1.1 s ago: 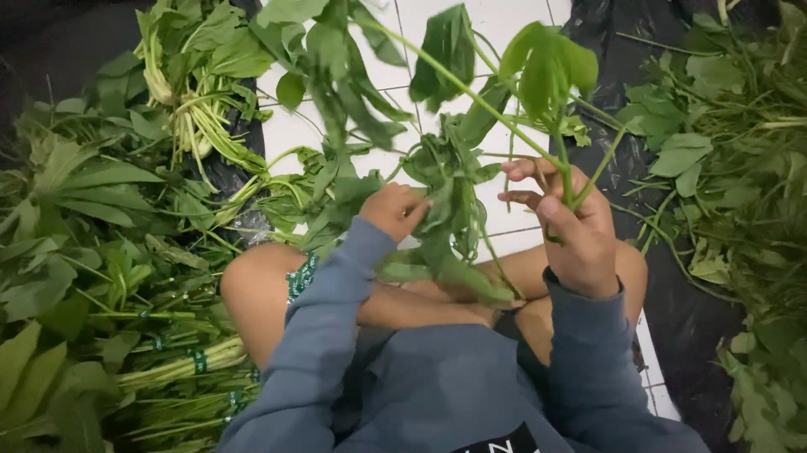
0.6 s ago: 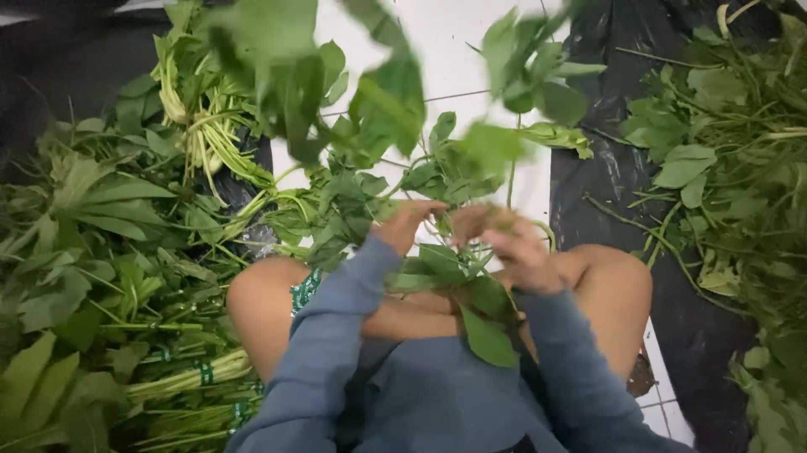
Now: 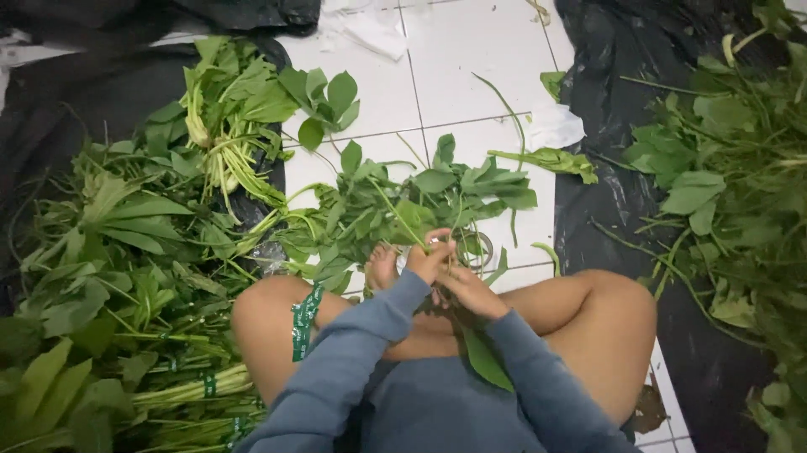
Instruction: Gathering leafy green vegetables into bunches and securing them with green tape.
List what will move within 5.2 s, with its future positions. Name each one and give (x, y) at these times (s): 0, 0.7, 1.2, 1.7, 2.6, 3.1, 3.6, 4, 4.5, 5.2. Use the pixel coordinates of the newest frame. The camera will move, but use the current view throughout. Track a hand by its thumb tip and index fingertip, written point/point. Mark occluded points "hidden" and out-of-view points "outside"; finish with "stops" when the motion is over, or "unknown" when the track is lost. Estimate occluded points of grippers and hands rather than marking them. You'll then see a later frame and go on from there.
bunch of leafy green stems: (381, 208) (338, 165) (352, 194) (351, 195) (338, 189) (351, 192) (370, 171) (373, 174) (390, 175) (340, 160)
stem with large broad leaves: (479, 342) (479, 342) (479, 342) (479, 342) (453, 260) (441, 260) stops
branching sprig with small leaves: (469, 191) (452, 197) (449, 196) (440, 198) (516, 163) (478, 172) (486, 168) (486, 157) (452, 133) hidden
left hand: (454, 242)/(448, 231) (378, 205)/(392, 206) (402, 210)/(405, 213) (401, 218)/(404, 221) (382, 213)/(389, 212) (399, 223)/(396, 224) (416, 219)/(405, 235) (417, 220)/(411, 224) (415, 216)/(422, 227) (380, 208)/(393, 211)
right hand: (433, 272)/(431, 284) (464, 267)/(479, 271) (454, 275)/(459, 264) (433, 275)/(443, 270) (485, 227)/(486, 216) (469, 243)/(472, 238) (435, 264)/(453, 257) (442, 258)/(454, 264) (434, 246)/(435, 246) (495, 205)/(491, 194)

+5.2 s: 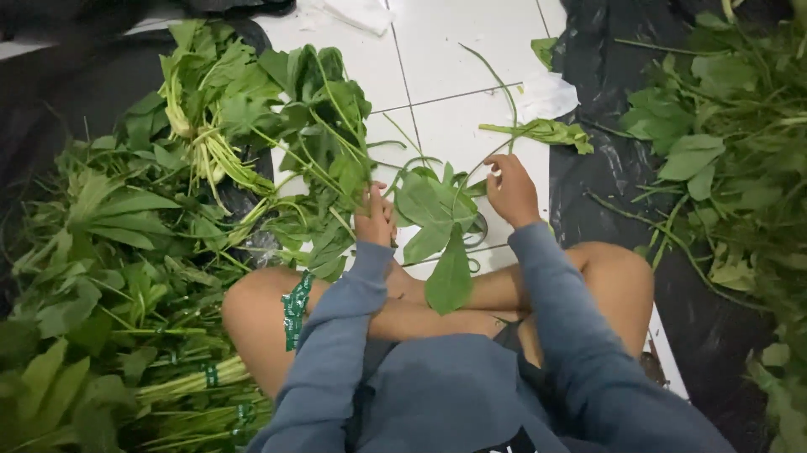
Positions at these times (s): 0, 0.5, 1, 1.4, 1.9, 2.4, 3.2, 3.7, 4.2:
bunch of leafy green stems: (328, 138) (342, 150) (347, 156) (363, 164) (382, 162) (359, 150) (364, 162) (369, 161) (378, 159)
stem with large broad leaves: (439, 229) (438, 230) (444, 190) (457, 137) (438, 141) hidden hidden hidden hidden
left hand: (371, 187)/(385, 190) (386, 201)/(387, 207) (388, 196)/(390, 195) (416, 198)/(423, 213) (433, 213)/(433, 212) (403, 189)/(416, 224) (425, 198)/(402, 217) (421, 202)/(419, 201) (420, 213)/(403, 240)
right hand: (489, 179)/(485, 168) (453, 196)/(458, 189) (459, 185)/(454, 189) (443, 205)/(440, 170) (456, 190)/(443, 153) (422, 278)/(419, 271) (438, 240)/(442, 253) (434, 244)/(428, 260) (445, 244)/(453, 230)

